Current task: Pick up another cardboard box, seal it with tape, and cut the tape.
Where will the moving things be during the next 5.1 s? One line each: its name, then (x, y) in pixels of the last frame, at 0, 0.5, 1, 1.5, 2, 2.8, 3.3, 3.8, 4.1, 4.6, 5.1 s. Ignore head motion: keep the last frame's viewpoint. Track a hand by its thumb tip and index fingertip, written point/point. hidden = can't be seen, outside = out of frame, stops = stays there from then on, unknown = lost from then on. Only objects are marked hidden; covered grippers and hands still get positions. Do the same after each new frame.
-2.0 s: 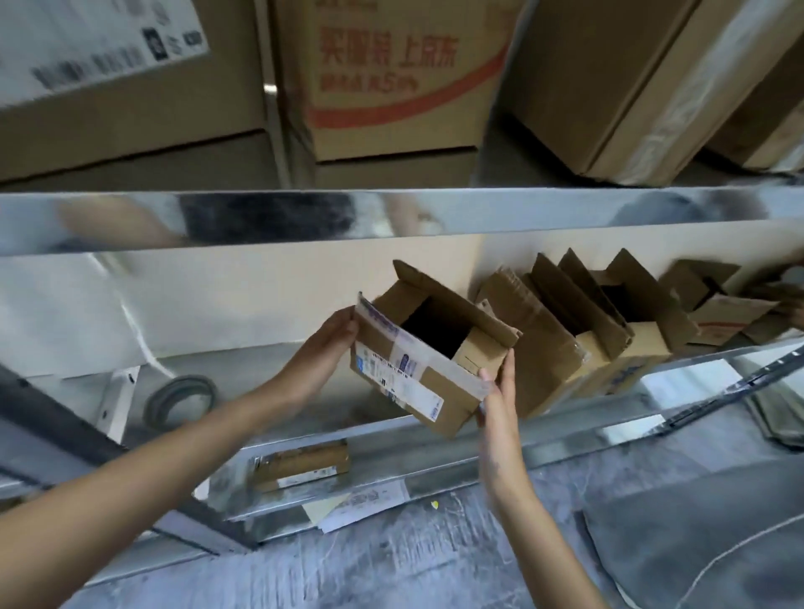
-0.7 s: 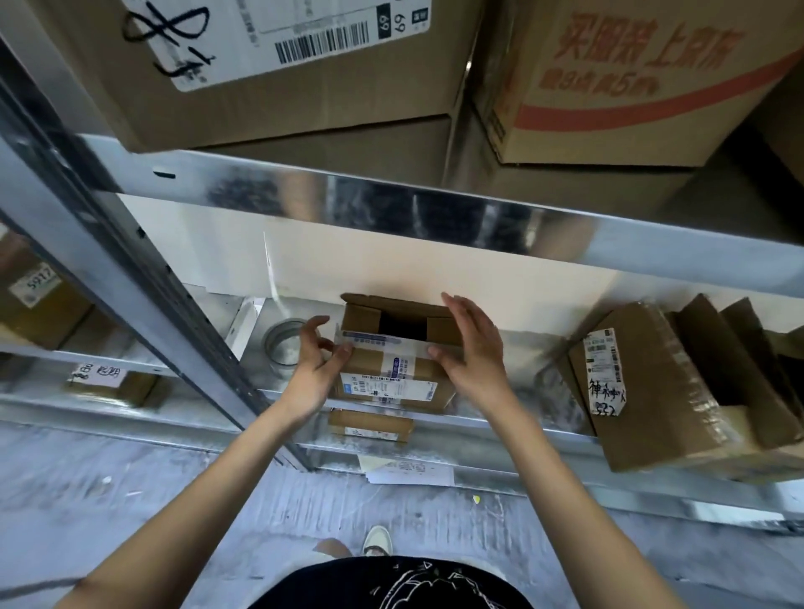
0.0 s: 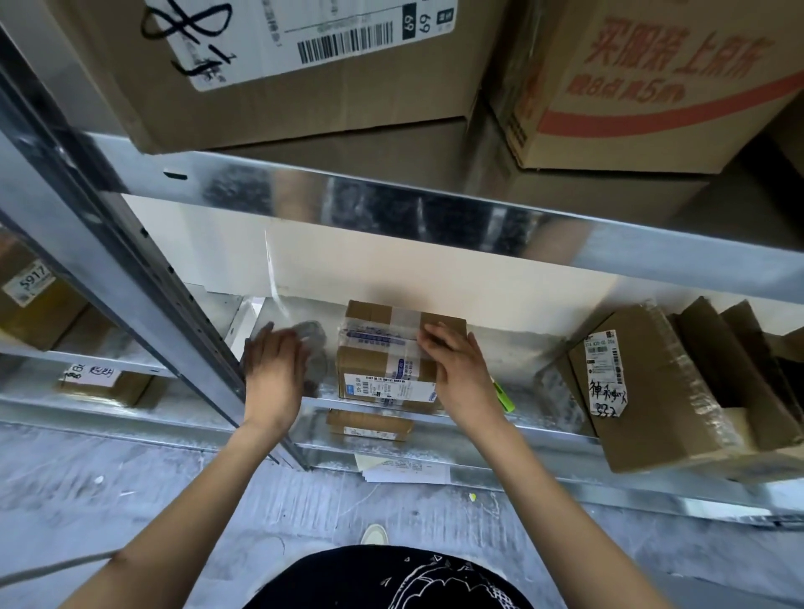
roll of clear tape: (299, 342) (410, 323) (409, 330) (414, 325) (418, 325) (420, 326) (421, 328) (417, 324) (422, 326) (437, 326) (412, 324)
left hand: (305, 350)/(300, 341) (413, 325)/(422, 307) (435, 353)/(404, 296) (438, 341)/(410, 287) (439, 348)/(407, 288) (442, 350)/(410, 290) (445, 356)/(412, 292) (436, 345)/(407, 289) (448, 355)/(412, 291) (405, 342)/(416, 317) (381, 322)/(384, 322)
right hand: (443, 360)/(419, 334) (438, 360)/(412, 339) (435, 302)/(421, 294) (433, 332)/(432, 303) (449, 317)/(442, 311) (451, 316)/(448, 322) (451, 321)/(450, 308) (453, 321)/(448, 324) (440, 331)/(454, 332) (471, 319)/(474, 327) (480, 326)/(481, 338)

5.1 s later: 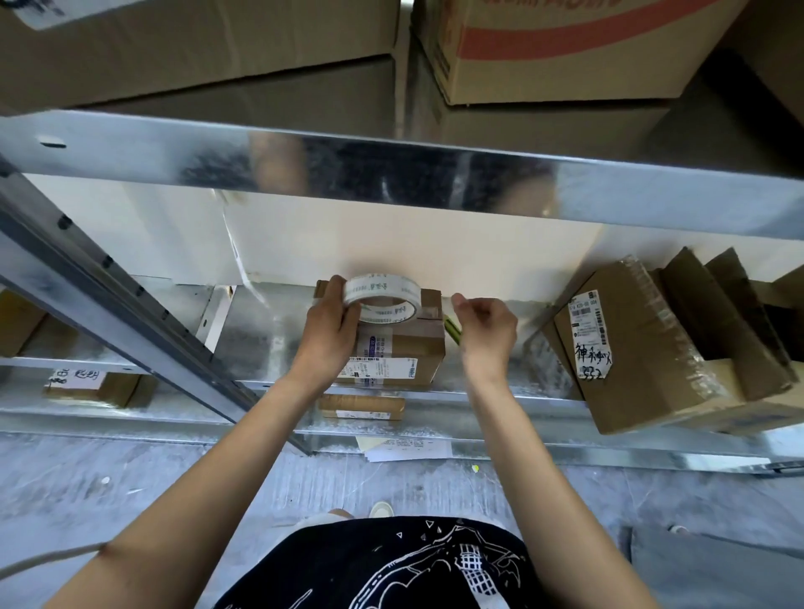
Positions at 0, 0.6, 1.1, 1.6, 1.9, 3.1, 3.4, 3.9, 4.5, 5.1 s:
roll of clear tape: (382, 299) (400, 300) (403, 298) (404, 297) (403, 297) (380, 294) (349, 291) (358, 294) (292, 303) (303, 296)
left hand: (349, 299)/(351, 300) (376, 296)/(371, 291) (379, 297)/(373, 291) (381, 296)/(373, 290) (383, 297)/(372, 290) (353, 293)/(344, 291) (319, 284)/(313, 279) (333, 293)/(324, 292) (253, 305)/(245, 275) (297, 310)/(300, 307)
right hand: (454, 296)/(456, 309) (454, 315)/(453, 325) (445, 320)/(441, 322) (436, 329)/(428, 341) (442, 331)/(439, 319) (400, 339)/(422, 311) (397, 340)/(425, 311) (361, 349)/(401, 324) (356, 353)/(401, 305) (325, 361)/(375, 304)

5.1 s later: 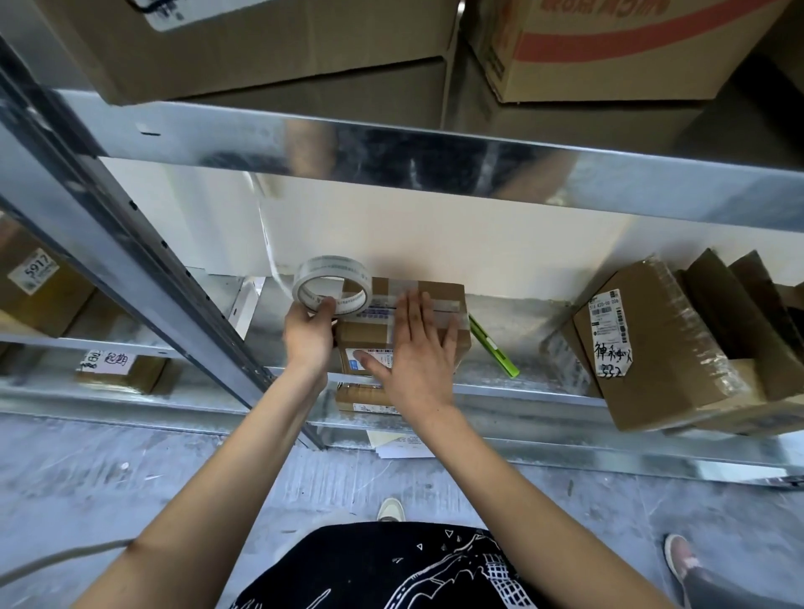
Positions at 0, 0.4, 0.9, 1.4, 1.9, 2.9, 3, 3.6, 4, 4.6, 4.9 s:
small cardboard box with white labels: (402, 328) (406, 327) (405, 325) (412, 314) (403, 314) (400, 327) (398, 326) (394, 323) stops
roll of clear tape: (333, 286) (306, 300) (308, 315) (320, 322) (307, 303) (399, 263) (391, 267) (369, 272) (317, 268) (290, 286) (309, 315)
left hand: (328, 299)/(330, 297) (298, 303)/(304, 305) (318, 322)/(316, 319) (333, 324)/(340, 322) (324, 301)/(343, 308) (368, 258)/(358, 260) (339, 255)/(343, 250) (344, 274)/(341, 284) (285, 274)/(274, 300) (257, 290)/(259, 296) (292, 325)/(299, 333)
right hand: (354, 348)/(401, 296) (346, 350)/(391, 313) (341, 348)/(388, 311) (339, 329)/(344, 280) (346, 347)/(360, 256) (374, 330)/(428, 267) (377, 329)/(432, 266) (344, 330)/(409, 280) (343, 334)/(411, 284) (345, 334)/(412, 268) (339, 334)/(415, 272)

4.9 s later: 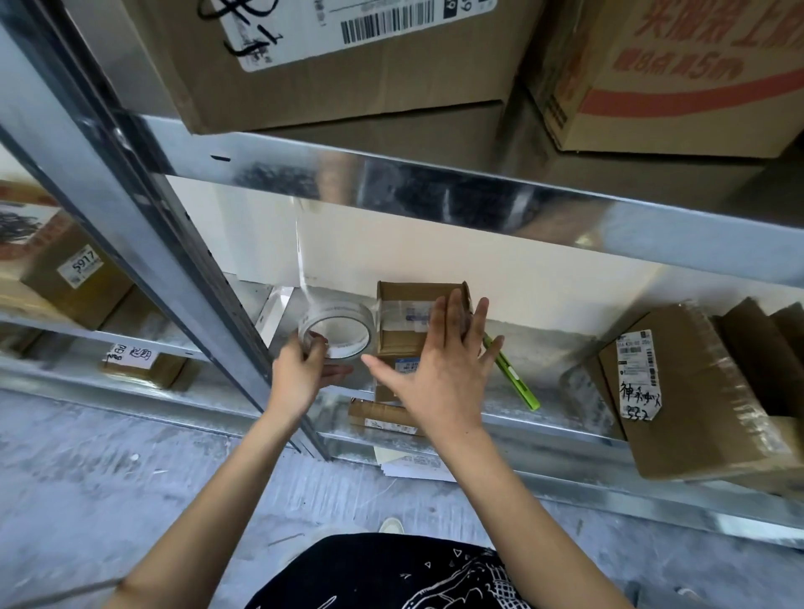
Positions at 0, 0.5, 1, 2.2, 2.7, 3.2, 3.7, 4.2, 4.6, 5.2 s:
small cardboard box with white labels: (421, 342) (424, 328) (414, 342) (407, 346) (411, 346) (411, 340) (438, 343) (439, 339) (446, 338) (439, 344)
roll of clear tape: (337, 330) (372, 299) (434, 310) (365, 302) (368, 302) (318, 303) (342, 324) (345, 334) (351, 331) (438, 281)
left hand: (319, 339)/(325, 348) (388, 295)/(383, 312) (408, 300)/(400, 275) (342, 298)/(339, 291) (332, 292)/(332, 299) (292, 304)/(296, 302) (324, 337)/(318, 327) (330, 343)/(326, 345) (365, 336)/(384, 344) (406, 274)/(399, 271)
right hand: (367, 355)/(446, 298) (420, 344)/(460, 305) (453, 343)/(463, 310) (441, 341)/(448, 308) (373, 358)/(414, 322) (378, 357)/(415, 308) (395, 362)/(443, 310) (366, 351)/(387, 303) (375, 360)/(419, 320) (472, 330)/(489, 291)

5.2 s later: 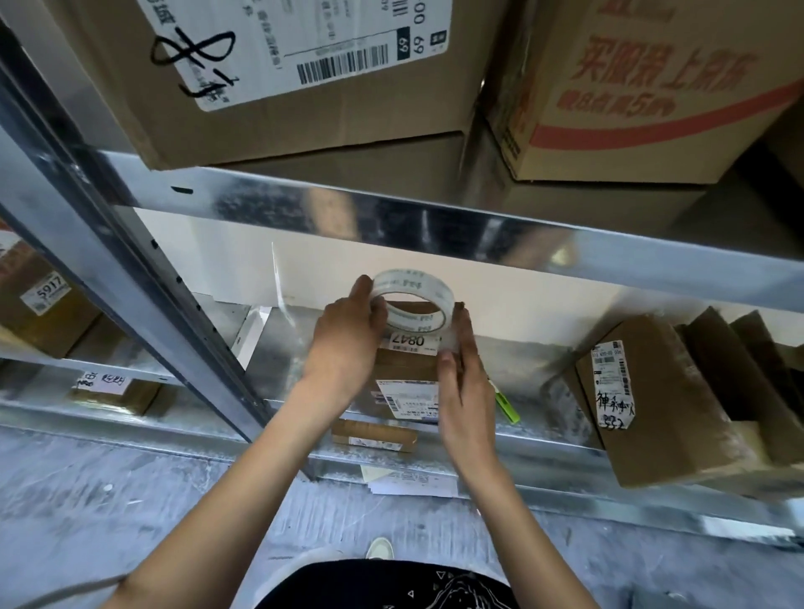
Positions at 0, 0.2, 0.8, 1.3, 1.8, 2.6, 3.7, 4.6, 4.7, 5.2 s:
small cardboard box with white labels: (415, 363) (431, 362) (435, 364) (436, 364) (435, 364) (406, 368) (415, 373) stops
roll of clear tape: (412, 300) (424, 303) (391, 313) (366, 326) (359, 354) (439, 330) (428, 335) (362, 328) (349, 330) (323, 358)
left hand: (380, 294)/(373, 292) (393, 303)/(388, 297) (359, 301)/(353, 298) (330, 316)/(327, 312) (328, 349)/(331, 344) (421, 337)/(380, 326) (393, 334)/(381, 332) (328, 328)/(329, 326) (305, 329)/(313, 324) (291, 358)/(299, 342)
right hand: (447, 348)/(463, 308) (470, 347)/(471, 315) (467, 351)/(468, 317) (464, 352)/(465, 317) (427, 345)/(459, 310) (444, 371)/(460, 336) (426, 375)/(465, 335) (384, 371)/(430, 331) (384, 371)/(429, 332) (346, 383)/(432, 337)

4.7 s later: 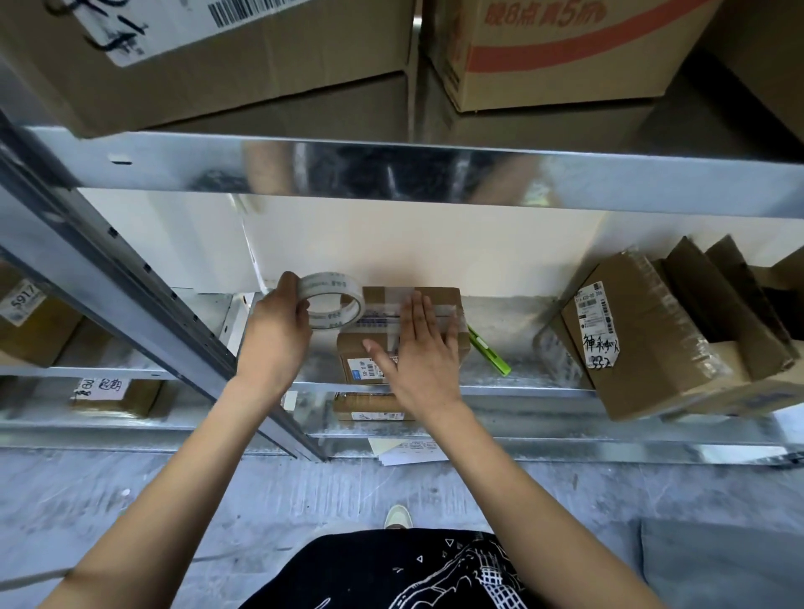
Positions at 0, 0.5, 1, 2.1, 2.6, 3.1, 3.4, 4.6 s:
small cardboard box with white labels: (402, 335) (403, 334) (400, 327) (380, 331) stops
roll of clear tape: (329, 300) (309, 333) (343, 414) (369, 433) (371, 434) (369, 438) (369, 439) (280, 368)
green utility knife: (486, 349) (486, 349) (486, 349) (486, 349) (460, 337) (434, 400) (398, 413) (504, 354)
left hand: (285, 305)/(292, 298) (277, 336)/(283, 320) (359, 376)/(375, 338) (379, 405)/(380, 354) (382, 409)/(377, 356) (381, 418)/(381, 360) (379, 415)/(379, 355) (293, 363)/(276, 346)
right hand: (369, 337)/(410, 294) (333, 353)/(414, 300) (372, 392)/(381, 316) (396, 388)/(391, 314) (473, 353)/(483, 347) (459, 409)/(441, 393) (415, 410)/(399, 386) (520, 367)/(519, 365)

